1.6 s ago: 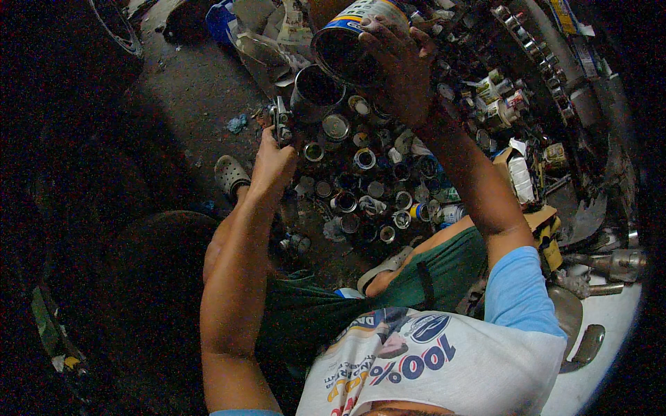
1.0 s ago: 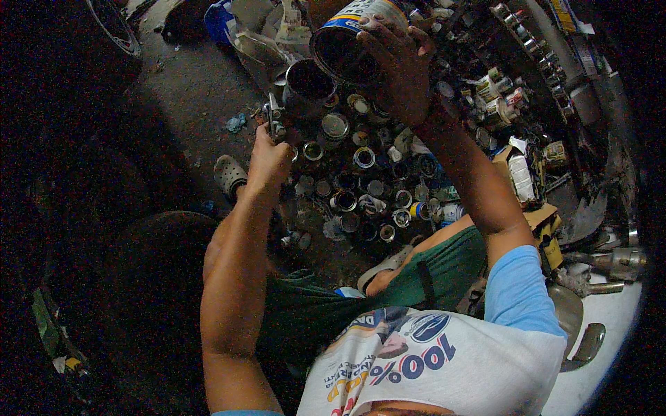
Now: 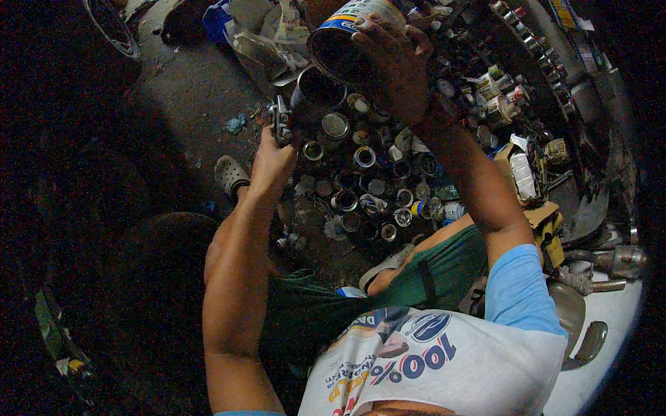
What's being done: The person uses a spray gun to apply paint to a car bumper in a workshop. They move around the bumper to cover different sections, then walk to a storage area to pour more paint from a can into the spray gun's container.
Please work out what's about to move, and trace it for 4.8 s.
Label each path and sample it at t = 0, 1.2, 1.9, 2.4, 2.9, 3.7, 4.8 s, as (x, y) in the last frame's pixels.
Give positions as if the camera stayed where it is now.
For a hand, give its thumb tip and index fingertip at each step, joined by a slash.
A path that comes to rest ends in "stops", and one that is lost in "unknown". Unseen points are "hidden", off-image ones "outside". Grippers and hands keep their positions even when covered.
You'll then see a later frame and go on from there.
metal spray gun with paint cup: (301, 106) (301, 108) (303, 109) (300, 110) (300, 123) (273, 159) (334, 140)
blue, yellow and white paint can: (355, 37) (356, 39) (357, 42) (355, 44) (363, 76) (389, 181) (412, 87)
left hand: (292, 144)/(281, 129) (295, 138)/(282, 130) (296, 142)/(281, 129) (292, 145)/(279, 132) (293, 160)/(281, 141) (274, 197)/(267, 178) (313, 170)/(305, 149)
right hand: (354, 81)/(353, 35) (355, 79)/(352, 37) (359, 80)/(352, 39) (357, 84)/(352, 37) (364, 113)/(374, 67) (379, 216)/(396, 192) (403, 127)/(423, 75)

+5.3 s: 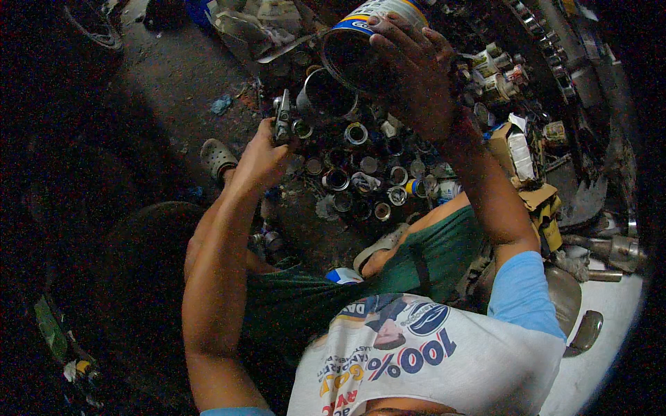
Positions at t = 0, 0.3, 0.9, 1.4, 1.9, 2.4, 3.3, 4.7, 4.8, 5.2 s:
metal spray gun with paint cup: (306, 106) (286, 99) (295, 107) (297, 108) (296, 106) (298, 104) (297, 105) (291, 104) (285, 107) (197, 121)
blue, yellow and white paint can: (373, 46) (363, 46) (364, 51) (357, 50) (356, 48) (359, 44) (355, 46) (342, 44) (340, 42) (304, 80)
left hand: (293, 140)/(278, 126) (273, 138)/(265, 123) (277, 146)/(266, 123) (277, 147)/(269, 127) (278, 145)/(268, 124) (282, 140)/(269, 122) (281, 142)/(268, 123) (275, 143)/(265, 127) (271, 146)/(264, 129) (223, 161)/(223, 156)
right hand: (369, 89)/(371, 36) (361, 90)/(356, 39) (360, 94)/(351, 44) (353, 92)/(344, 44) (353, 90)/(342, 44) (354, 89)/(344, 40) (355, 83)/(336, 41) (342, 80)/(334, 26) (333, 79)/(347, 7) (289, 87)/(320, 42)

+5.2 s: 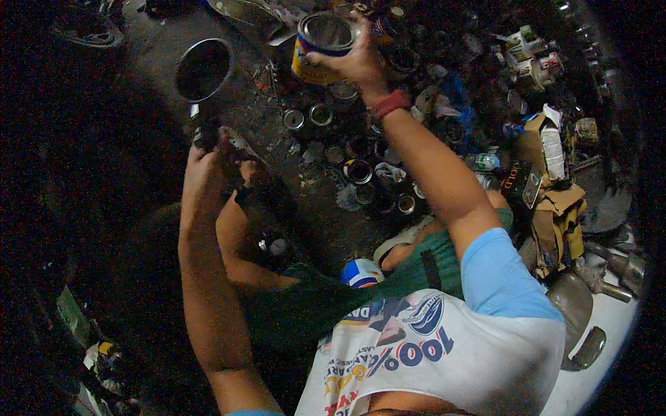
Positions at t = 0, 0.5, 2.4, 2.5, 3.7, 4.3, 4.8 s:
metal spray gun with paint cup: (201, 94) (168, 157) (364, 113) (363, 112) (373, 129) (371, 125) (373, 118)
blue, yellow and white paint can: (325, 48) (289, 80) (311, 79) stops
long flat stirring stick: hidden hidden (525, 174) (512, 167) (432, 130) (433, 122) (431, 118)
left hand: (229, 137)/(230, 133) (200, 186)/(195, 179) (349, 140)/(336, 120) (349, 140)/(337, 119) (349, 160)/(339, 130) (355, 151)/(345, 130) (361, 147)/(350, 124)
right hand: (308, 56)/(345, 9) (288, 103)/(298, 61) (517, 172)/(510, 156) (506, 166)/(498, 152) (421, 138)/(431, 133) (427, 131)/(427, 122) (430, 124)/(430, 115)

